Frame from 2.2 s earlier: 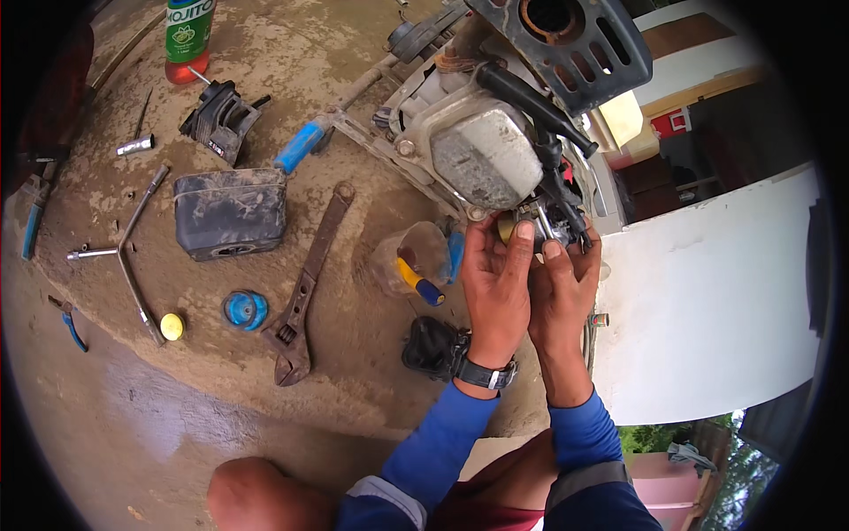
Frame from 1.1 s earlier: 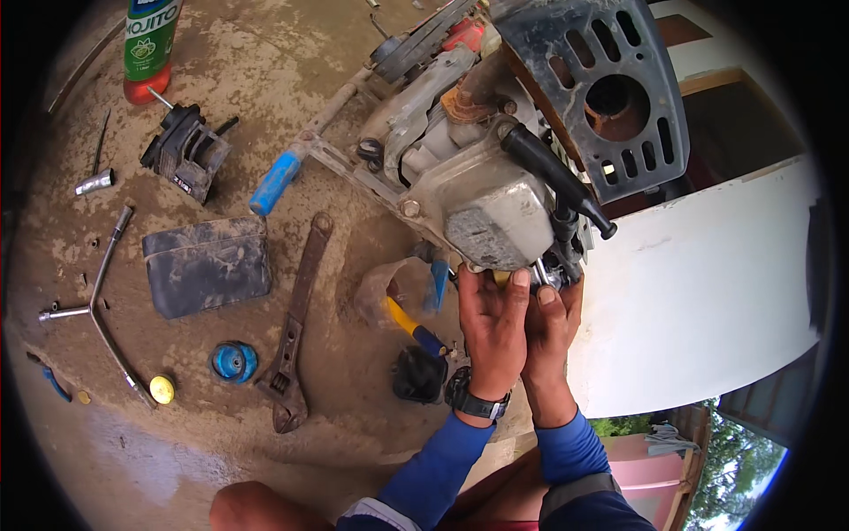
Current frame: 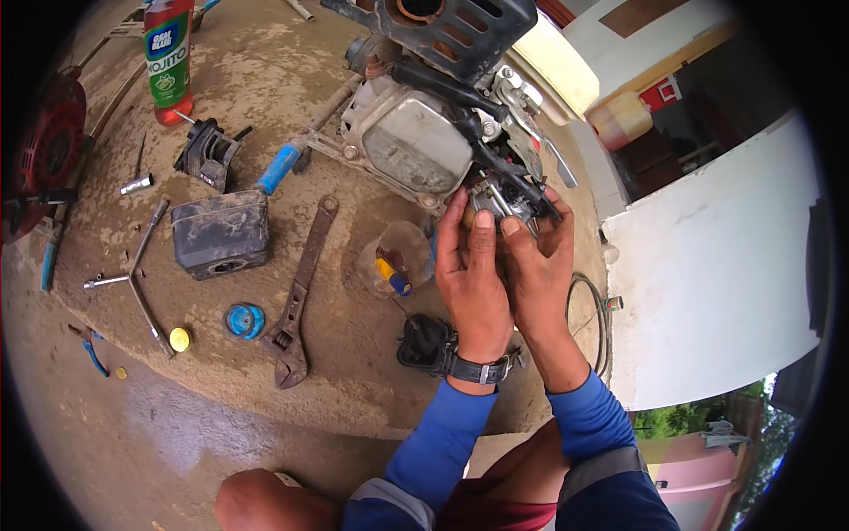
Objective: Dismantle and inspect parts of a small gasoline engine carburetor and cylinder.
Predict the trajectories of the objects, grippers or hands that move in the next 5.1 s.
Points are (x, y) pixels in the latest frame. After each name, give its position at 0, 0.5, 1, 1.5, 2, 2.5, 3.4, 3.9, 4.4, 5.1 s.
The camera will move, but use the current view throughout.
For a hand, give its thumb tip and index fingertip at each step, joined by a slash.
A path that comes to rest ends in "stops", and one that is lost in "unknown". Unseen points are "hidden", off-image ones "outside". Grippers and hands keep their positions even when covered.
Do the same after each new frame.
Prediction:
black and yellow screwdriver: hidden hidden hidden (484, 261) (484, 261) (484, 261) (484, 261) (484, 261) (480, 245) (612, 226)
left hand: (476, 215)/(458, 186) (473, 213)/(456, 186) (470, 215)/(454, 189) (458, 205)/(444, 177) (439, 198)/(429, 185) (492, 212)/(471, 172) (567, 134)/(566, 116) (550, 141)/(559, 121) (509, 213)/(521, 176) (488, 218)/(498, 182)
right hand: (502, 219)/(536, 186) (500, 219)/(534, 186) (496, 219)/(533, 186) (657, 163)/(645, 145) (580, 161)/(575, 148) (518, 181)/(509, 159) (513, 194)/(500, 193) (468, 267)/(466, 254) (474, 264)/(476, 251) (572, 242)/(565, 224)

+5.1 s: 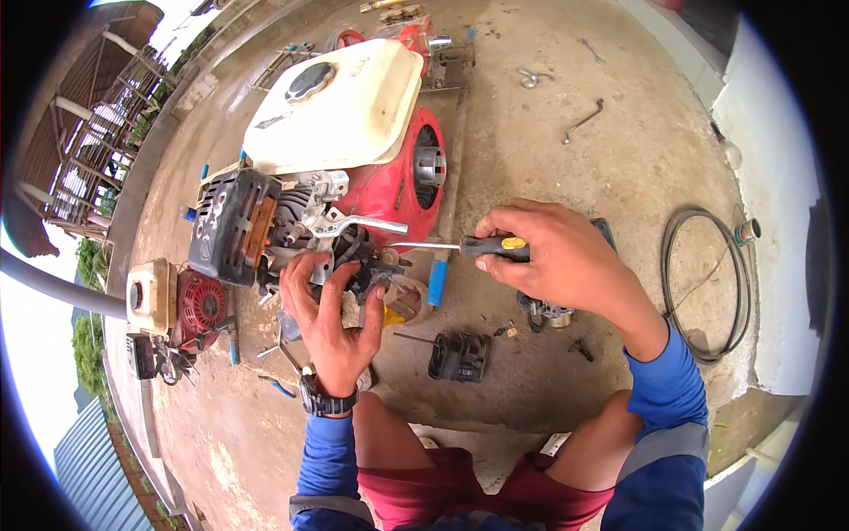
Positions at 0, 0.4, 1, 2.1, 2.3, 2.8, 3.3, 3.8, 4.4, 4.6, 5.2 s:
black and yellow screwdriver: (475, 247) (451, 239) hidden (423, 272) (427, 269) (423, 269) (429, 273) (437, 282) (435, 289) (440, 294) (513, 339)
left hand: (372, 287)/(354, 265) (368, 287)/(353, 268) (370, 289)/(355, 268) (355, 263)/(367, 244) (348, 241)/(362, 227) (353, 245)/(362, 235) (355, 247)/(378, 238) (372, 243)/(387, 237) (370, 244)/(376, 238) (366, 244)/(371, 236) (340, 239)/(360, 234)
right hand: (484, 261)/(491, 232) (472, 251)/(478, 221) (443, 257)/(447, 241) (444, 301)/(457, 277) (444, 302)/(466, 288) (439, 296)/(463, 283) (443, 301)/(460, 279) (447, 311)/(457, 283) (444, 314)/(457, 292) (448, 317)/(465, 302) (528, 357)/(537, 344)

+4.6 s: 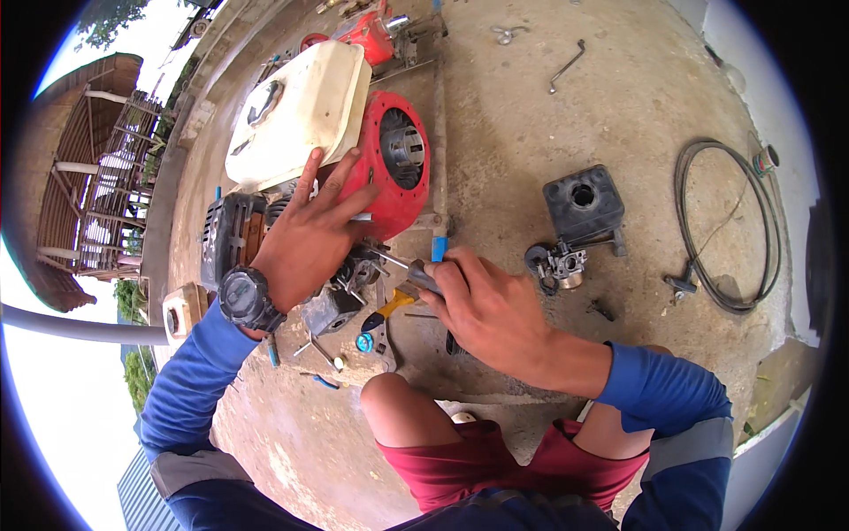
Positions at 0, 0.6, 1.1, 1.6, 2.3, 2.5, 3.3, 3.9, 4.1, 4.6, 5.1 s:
black and yellow screwdriver: (418, 273) (522, 306) (536, 314) (526, 311) (547, 324) stops
T-handle metal screwdriver: (601, 242) (601, 242) (601, 242) (601, 242) (601, 242) (601, 242) (597, 240) (614, 254) (616, 262) (615, 277) (615, 275)
left hand: (348, 236)/(354, 227) (324, 236)/(341, 227) (320, 238)/(330, 228) (348, 230)/(347, 229) (380, 224)/(379, 194) (364, 227)/(364, 207) (333, 235)/(336, 227) stops
right hand: (433, 295)/(446, 277) (538, 323)/(547, 308) (557, 330)/(558, 315) (523, 341)/(517, 325) (404, 388)/(398, 380) (443, 385)/(440, 374) (614, 246)/(609, 239) (636, 262)/(638, 252) (642, 273)/(644, 263) (641, 281)/(641, 276) (644, 277)/(640, 273)

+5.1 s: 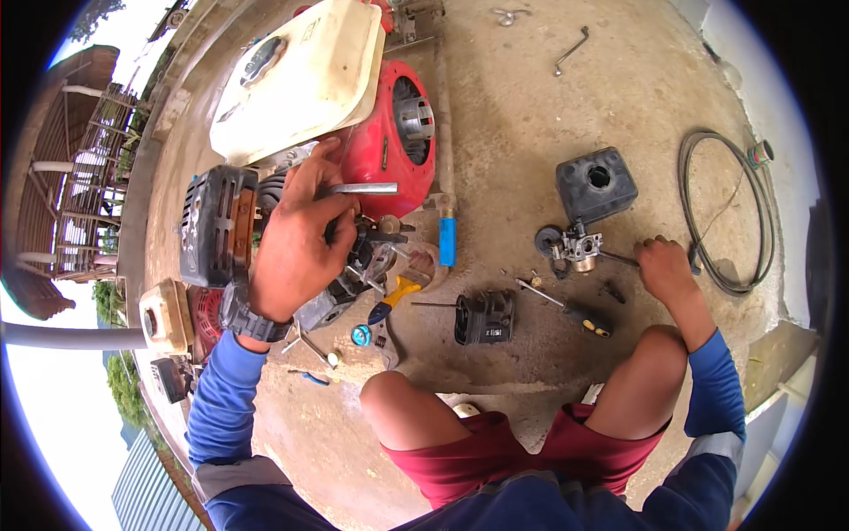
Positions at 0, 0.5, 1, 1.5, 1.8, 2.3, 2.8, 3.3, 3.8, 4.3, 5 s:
T-handle metal screwdriver: (622, 259) (632, 269) (632, 269) (632, 269) (632, 269) (632, 269) (621, 260) (626, 270) (518, 261) (535, 267) (587, 273)
right hand: (648, 262)/(644, 257) (411, 301)/(429, 212) (363, 272)/(396, 208) (366, 275)/(397, 216) (371, 276)/(400, 213) (440, 266)/(442, 210) (635, 267)/(638, 257) (645, 276)/(647, 267) (545, 272)/(543, 265) (552, 272)/(554, 263) (612, 269)/(610, 267)

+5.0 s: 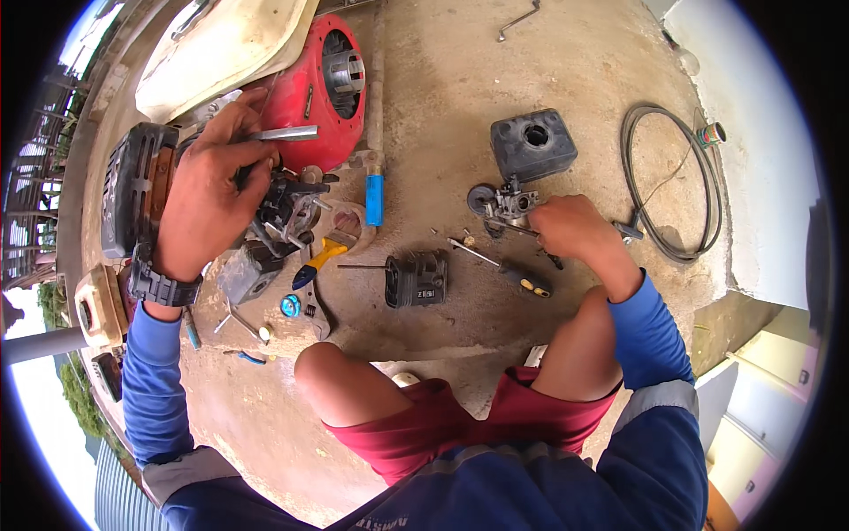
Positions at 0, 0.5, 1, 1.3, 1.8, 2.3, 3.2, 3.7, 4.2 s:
T-handle metal screwdriver: (524, 231) (520, 238) (535, 246) stops
left hand: (256, 162)/(266, 144) (263, 166)/(272, 149) (270, 164)/(276, 158) (274, 165)/(280, 157) (287, 156)/(280, 164) (289, 149)/(284, 150) (264, 159)/(267, 148) (260, 167)/(268, 151) (258, 167)/(269, 154)
right hand: (550, 229)/(548, 228) (543, 235)/(543, 230) (544, 238)/(550, 223) (538, 236)/(549, 221) (534, 230)/(548, 217) stops

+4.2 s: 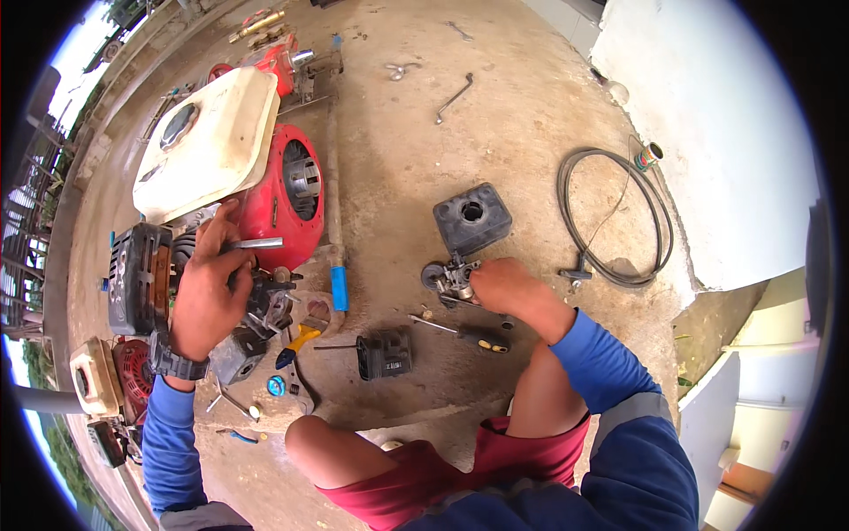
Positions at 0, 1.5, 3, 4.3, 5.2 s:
black air filter base with metal stud: (199, 315) (199, 315) (199, 315) (170, 346) (360, 276)
left hand: (239, 265)/(247, 254) (240, 262)/(247, 252) (325, 203)/(326, 185) (292, 244)/(298, 226) (254, 263)/(256, 257)
right hand: (485, 289)/(487, 289) (483, 297)/(482, 295) (237, 381)/(222, 367) (160, 329)/(163, 324) (339, 256)/(345, 250)

